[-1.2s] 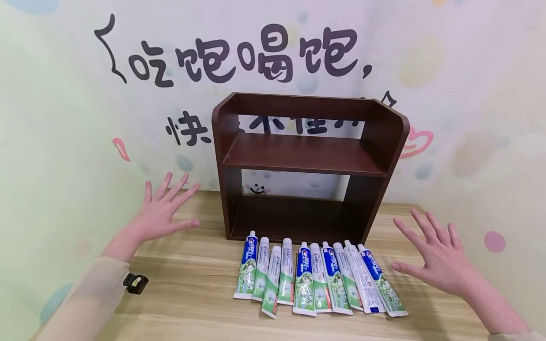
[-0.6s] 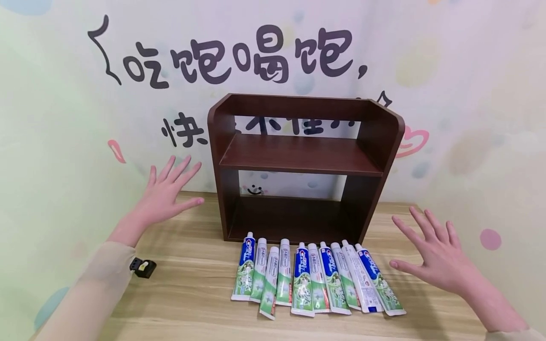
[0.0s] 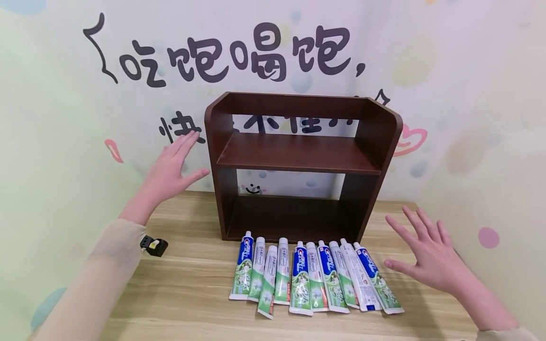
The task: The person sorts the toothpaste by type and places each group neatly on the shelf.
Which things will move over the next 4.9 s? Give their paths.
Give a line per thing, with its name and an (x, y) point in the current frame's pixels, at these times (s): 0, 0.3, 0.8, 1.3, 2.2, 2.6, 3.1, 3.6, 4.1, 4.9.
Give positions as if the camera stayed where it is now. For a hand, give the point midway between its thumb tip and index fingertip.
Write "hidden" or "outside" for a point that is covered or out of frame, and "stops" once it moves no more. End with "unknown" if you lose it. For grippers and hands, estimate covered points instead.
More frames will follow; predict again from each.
left hand: (203, 152) (205, 143) (211, 133) (215, 122) (216, 112) stops
right hand: (385, 241) (383, 242) (378, 245) (375, 246) (375, 248) (373, 252) (369, 260) (370, 267) stops

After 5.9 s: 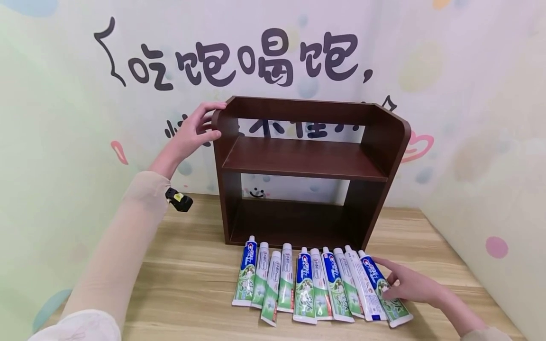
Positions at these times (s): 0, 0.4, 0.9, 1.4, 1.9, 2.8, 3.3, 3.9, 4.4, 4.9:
blue and green Crest toothpaste tube: (383, 290) (382, 289) (382, 289) (373, 273) (355, 257) (326, 179) (310, 143) (289, 125) (268, 129) (257, 129)
right hand: (375, 276) (374, 276) (375, 274) (371, 260) (355, 244) (326, 170) (311, 135) (293, 119) (272, 124) (261, 125)

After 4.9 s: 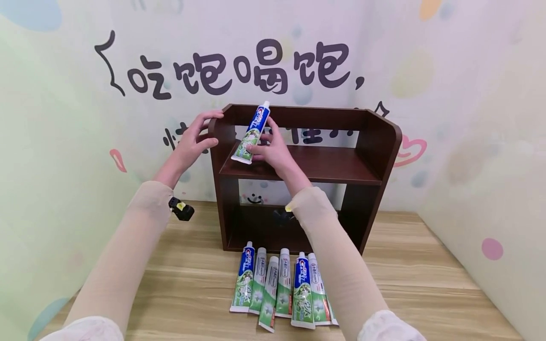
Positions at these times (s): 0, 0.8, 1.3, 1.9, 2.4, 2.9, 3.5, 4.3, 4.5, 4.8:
blue and green Crest toothpaste tube: (253, 134) (247, 141) (245, 145) (241, 149) (241, 148) (239, 150) (234, 153) stops
right hand: (257, 131) (250, 139) (246, 142) (243, 147) (242, 150) (240, 152) (237, 156) unknown

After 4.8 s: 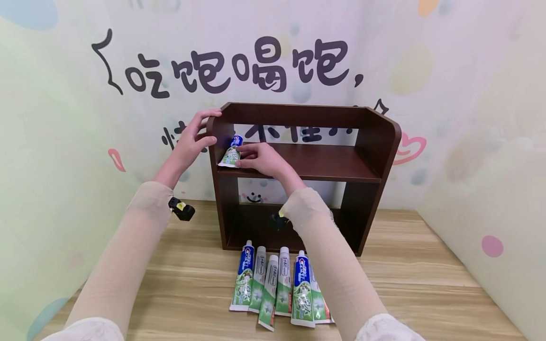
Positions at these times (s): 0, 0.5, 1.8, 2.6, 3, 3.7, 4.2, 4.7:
right hand: (235, 156) (237, 151) (294, 186) (315, 216) (327, 228) (344, 240) (352, 249) (354, 259)

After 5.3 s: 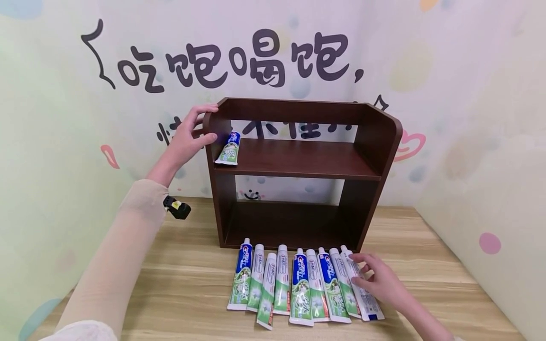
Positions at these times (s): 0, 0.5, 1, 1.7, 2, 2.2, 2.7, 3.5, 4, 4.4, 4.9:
blue and green Crest toothpaste tube with white back: (360, 284) (360, 284) (361, 284) (362, 285) (362, 285) (362, 284) (370, 287) (374, 288) (372, 289) (370, 289) (365, 290)
right hand: (349, 268) (348, 272) (347, 271) (354, 270) (349, 273) (349, 273) (359, 270) stops

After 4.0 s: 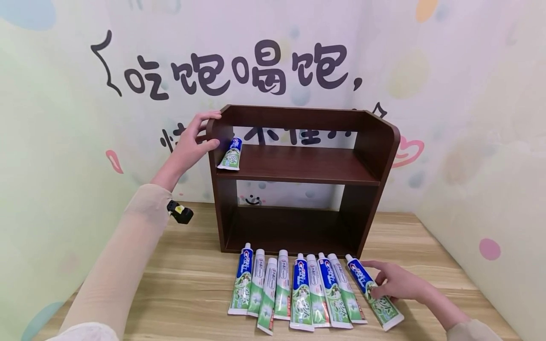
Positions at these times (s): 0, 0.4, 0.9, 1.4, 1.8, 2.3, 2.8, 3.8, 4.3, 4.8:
blue and green Crest toothpaste tube with white back: (372, 293) (369, 293) (365, 293) (362, 285) (356, 277) (346, 260) (335, 242) (308, 185) (290, 158) (278, 146)
right hand: (365, 279) (363, 278) (361, 277) (359, 270) (356, 261) (347, 245) (337, 227) (309, 172) (292, 148) (282, 136)

